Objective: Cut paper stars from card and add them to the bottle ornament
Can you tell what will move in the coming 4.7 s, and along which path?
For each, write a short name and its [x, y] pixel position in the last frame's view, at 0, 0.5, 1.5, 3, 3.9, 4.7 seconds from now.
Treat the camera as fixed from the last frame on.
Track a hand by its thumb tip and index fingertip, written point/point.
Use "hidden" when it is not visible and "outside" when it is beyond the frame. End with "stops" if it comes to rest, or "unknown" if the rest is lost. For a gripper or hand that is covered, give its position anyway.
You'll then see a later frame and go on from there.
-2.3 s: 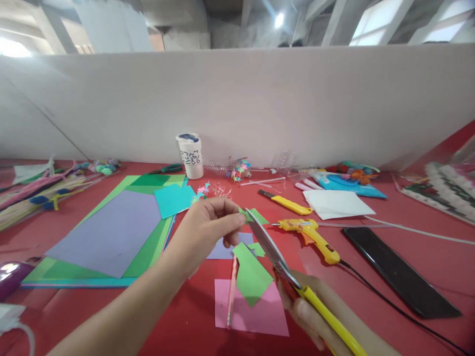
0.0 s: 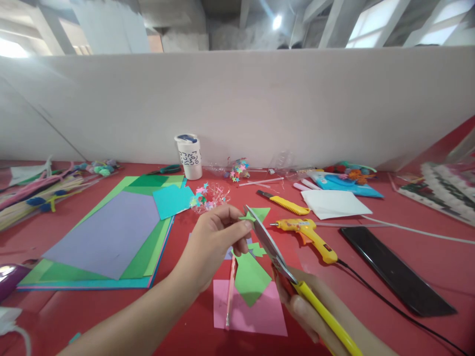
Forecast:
scissors with yellow and red handles: [288, 274] [289, 276] [295, 271] [286, 248] stops
small green paper star: [246, 219] [247, 219] [251, 221] [230, 248] [226, 249] [220, 245]
notched light green card piece: [251, 276] [251, 276] [251, 276] [251, 276] [249, 271] [271, 257]
green card offcut: [260, 214] [261, 215] [259, 250] hidden hidden hidden
left hand: [253, 223]/[244, 229] [254, 223]/[244, 229] [256, 225]/[246, 232] [235, 249]/[237, 243] [221, 251]/[220, 259] [220, 245]/[219, 252]
right hand: [291, 293]/[292, 311] [282, 289]/[279, 311] [283, 275]/[293, 300] [237, 249]/[240, 246] [267, 246]/[259, 247] [271, 239]/[265, 241]

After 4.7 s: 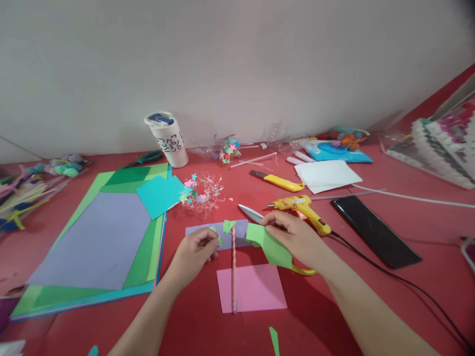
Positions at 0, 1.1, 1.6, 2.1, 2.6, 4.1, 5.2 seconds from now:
small green paper star: [219, 240] [220, 245] [216, 238] [220, 240] [220, 244] [226, 215] [226, 216]
pink striped pencil: [234, 269] [220, 270] [214, 276] stops
left hand: [219, 241]/[219, 247] [216, 245]/[217, 251] [211, 238]/[213, 245] [216, 240]/[218, 246] [215, 245]/[219, 251] [221, 248]/[223, 256] [225, 292]/[231, 280]
right hand: [269, 226]/[264, 228] [240, 234]/[222, 233] [228, 234]/[224, 230] [230, 231]/[228, 230] [227, 228]/[222, 225] [225, 208]/[225, 203] [259, 280]/[248, 273]

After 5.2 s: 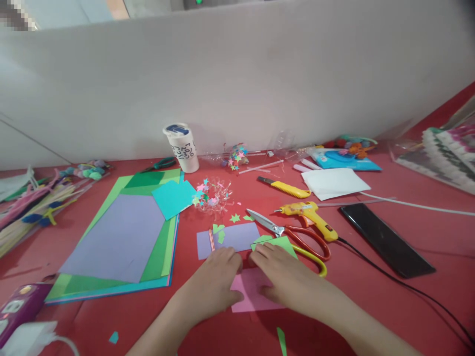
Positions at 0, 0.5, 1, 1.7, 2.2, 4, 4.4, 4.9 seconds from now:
scissors with yellow and red handles: [289, 237] [289, 237] [287, 233] [298, 216] [285, 263] hidden [301, 245] [310, 214]
pink card sheet: [254, 291] [252, 289] [252, 276] [252, 247] [215, 205] [259, 229] [269, 205] [267, 232]
left hand: [234, 290]/[239, 279] [238, 303]/[242, 281] [227, 286]/[239, 263] [235, 254]/[233, 251] [213, 222]/[205, 226] [251, 240]/[246, 240] [267, 216]/[257, 219] [271, 236]/[268, 224]
right hand: [266, 281]/[257, 274] [266, 269]/[259, 266] [300, 246]/[295, 239] [301, 226]/[301, 220] [280, 270]/[284, 268] unknown

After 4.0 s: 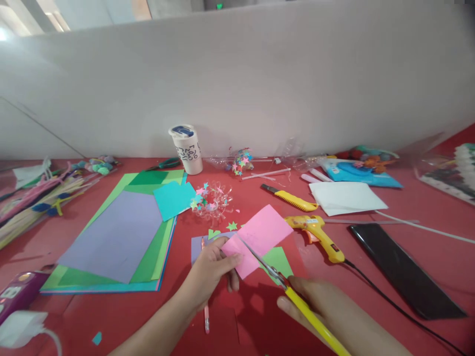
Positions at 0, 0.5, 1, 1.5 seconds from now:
scissors with yellow and red handles: hidden [296, 264] [306, 233] [275, 208]
pink card sheet: [258, 240] [269, 216] [266, 244] [266, 244]
small pink card piece: hidden hidden [261, 250] [234, 239]
left hand: [245, 253]/[241, 252] [264, 230]/[254, 231] [265, 252]/[264, 238] [232, 240]/[245, 210]

